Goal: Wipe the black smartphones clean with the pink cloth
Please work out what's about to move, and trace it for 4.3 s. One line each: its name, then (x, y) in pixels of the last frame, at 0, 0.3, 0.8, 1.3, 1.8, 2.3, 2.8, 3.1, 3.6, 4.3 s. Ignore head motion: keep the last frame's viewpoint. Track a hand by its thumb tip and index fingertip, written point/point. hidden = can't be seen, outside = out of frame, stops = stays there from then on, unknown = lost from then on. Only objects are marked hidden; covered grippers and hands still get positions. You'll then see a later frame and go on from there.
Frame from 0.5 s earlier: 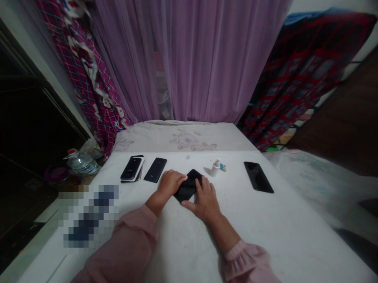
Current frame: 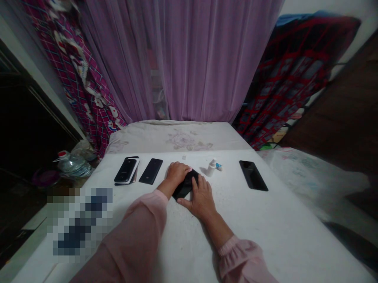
black smartphone: (185, 186) (185, 185) (185, 186) (179, 190) (183, 189) stops
small pink cloth: (189, 170) (187, 171) (174, 184) (174, 182) (174, 178) (173, 184) (176, 176) (177, 177) (176, 180) (175, 173)
left hand: (191, 170)/(191, 170) (188, 172)/(188, 171) (173, 184)/(176, 183) (173, 183)/(176, 182) (175, 179)/(175, 180) (173, 184)/(174, 186) (177, 175)/(178, 175) (177, 177)/(178, 178) (177, 181)/(179, 179) (177, 174)/(178, 174)
right hand: (178, 200)/(193, 178) (178, 199)/(193, 177) (182, 192)/(193, 178) (182, 184)/(181, 177) (183, 196)/(189, 182) stops

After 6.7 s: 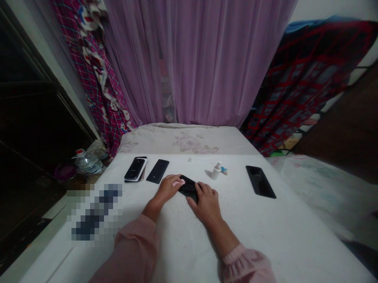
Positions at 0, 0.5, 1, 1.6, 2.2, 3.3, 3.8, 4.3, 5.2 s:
small pink cloth: (179, 182) (179, 180) (183, 176) (183, 176) (182, 180) (181, 178) (183, 175) (181, 177) (179, 181)
left hand: (181, 183)/(183, 183) (181, 180)/(183, 180) (185, 175)/(185, 175) (183, 176)/(184, 176) (184, 180)/(185, 179) (183, 179)/(185, 179) (184, 176)/(186, 176) (182, 178)/(184, 178) (181, 182)/(183, 183)

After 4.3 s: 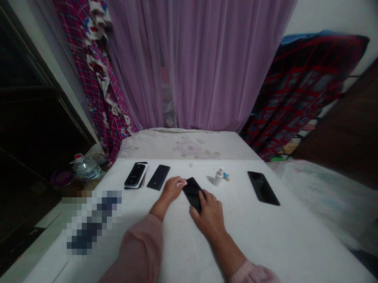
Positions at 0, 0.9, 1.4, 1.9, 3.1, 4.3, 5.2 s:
right hand: (194, 205)/(199, 191) (194, 205)/(198, 191) (194, 205)/(199, 191) (194, 204)/(199, 190) (194, 204)/(200, 191) (194, 204)/(200, 191) (199, 220)/(194, 203)

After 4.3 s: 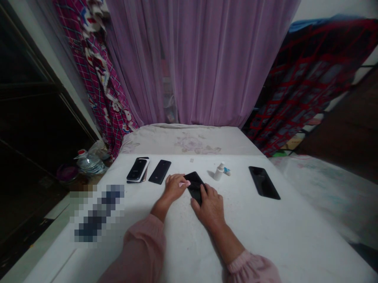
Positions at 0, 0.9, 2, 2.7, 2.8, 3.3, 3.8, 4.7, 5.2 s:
black smartphone: (196, 189) (196, 191) (189, 195) (188, 190) stops
small pink cloth: (185, 184) (185, 173) (192, 179) (196, 182) (195, 181) (196, 177) (194, 184) (194, 181) (192, 179)
left hand: (187, 184)/(188, 184) (186, 174)/(187, 174) (193, 179)/(194, 179) (198, 183)/(199, 184) (198, 181)/(199, 183) (197, 177)/(199, 178) (197, 185)/(198, 185) (194, 182)/(197, 181) (194, 179)/(195, 180)
right hand: (195, 198)/(201, 185) (199, 212)/(195, 196) (193, 206)/(198, 186) (196, 196)/(200, 188) stops

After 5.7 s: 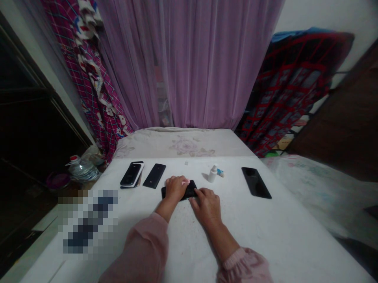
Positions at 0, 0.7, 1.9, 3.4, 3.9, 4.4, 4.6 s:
black smartphone: (182, 193) (182, 193) (186, 196) (185, 199) stops
small pink cloth: (185, 182) (184, 182) (183, 187) (178, 196) (184, 186) stops
left hand: (187, 183)/(188, 183) (186, 182)/(187, 182) (183, 188)/(185, 188) (181, 197)/(182, 199) (185, 187)/(187, 188) (187, 184)/(188, 185) (186, 184)/(187, 185)
right hand: (193, 198)/(194, 189) (193, 198)/(194, 189) (194, 196)/(195, 187) (194, 196)/(194, 186) (194, 196)/(194, 186) (185, 220)/(197, 194) (186, 220)/(195, 197)

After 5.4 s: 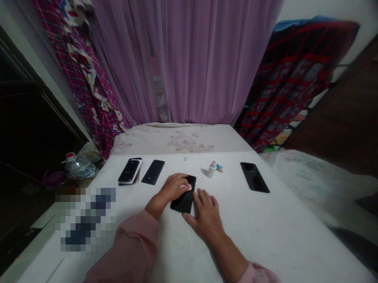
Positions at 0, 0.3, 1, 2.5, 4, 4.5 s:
black smartphone: (184, 194) (184, 193) (184, 187) (184, 181) stops
small pink cloth: (186, 186) (190, 180) (187, 175) (185, 178) (188, 181) (188, 176)
left hand: (189, 188)/(190, 189) (192, 182)/(193, 183) (188, 175)/(190, 176) (188, 178)/(188, 179) (190, 180)/(191, 183) (190, 176)/(191, 178)
right hand: (187, 213)/(192, 192) (186, 212)/(193, 193) (192, 203)/(193, 193) (190, 196)/(191, 186) stops

